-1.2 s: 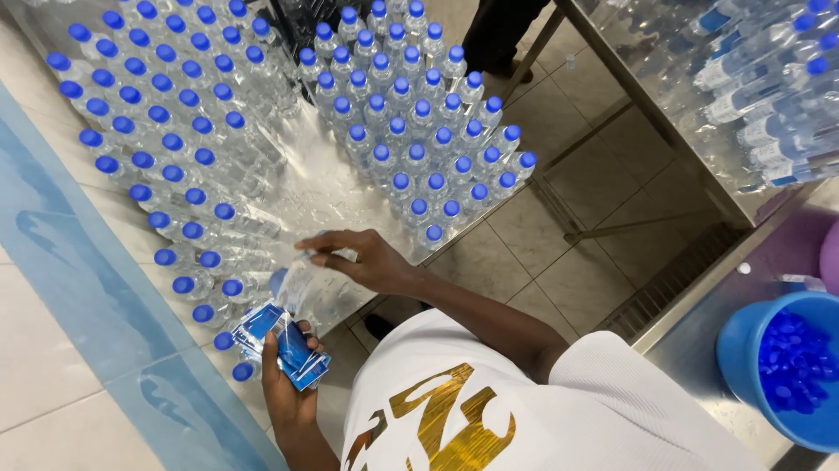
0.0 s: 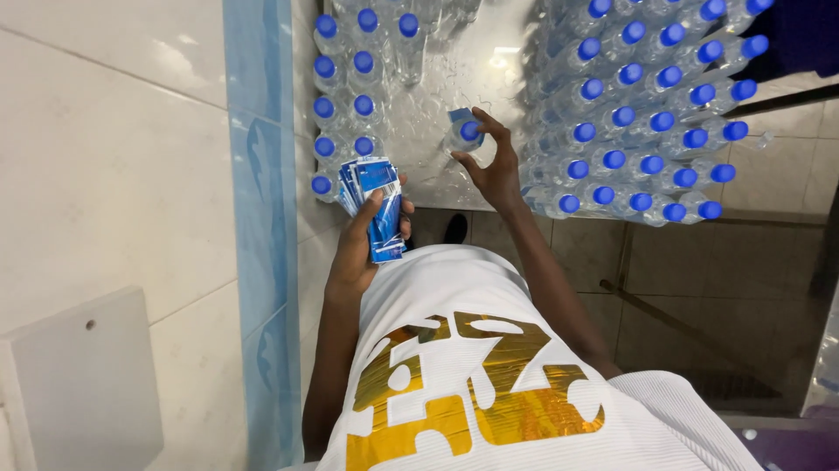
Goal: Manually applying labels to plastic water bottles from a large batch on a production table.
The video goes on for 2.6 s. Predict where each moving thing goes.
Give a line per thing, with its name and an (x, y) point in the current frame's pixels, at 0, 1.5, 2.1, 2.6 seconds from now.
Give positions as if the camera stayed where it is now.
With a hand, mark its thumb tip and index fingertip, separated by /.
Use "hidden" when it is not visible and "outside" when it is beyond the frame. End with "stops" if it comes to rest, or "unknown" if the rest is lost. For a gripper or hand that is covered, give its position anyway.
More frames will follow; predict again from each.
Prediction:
stack of blue labels: (375, 207) (358, 227) (357, 216) (350, 229)
clear water bottle with blue cap: (461, 137) (469, 138) (480, 84) outside
single blue and clear label sleeve: (463, 127) (459, 144) (476, 91) hidden
left hand: (378, 194)/(401, 179) (358, 214)/(383, 200) (357, 205)/(380, 192) (347, 220)/(366, 201)
right hand: (452, 152)/(477, 128) (449, 159)/(472, 137) (487, 92)/(493, 53) outside

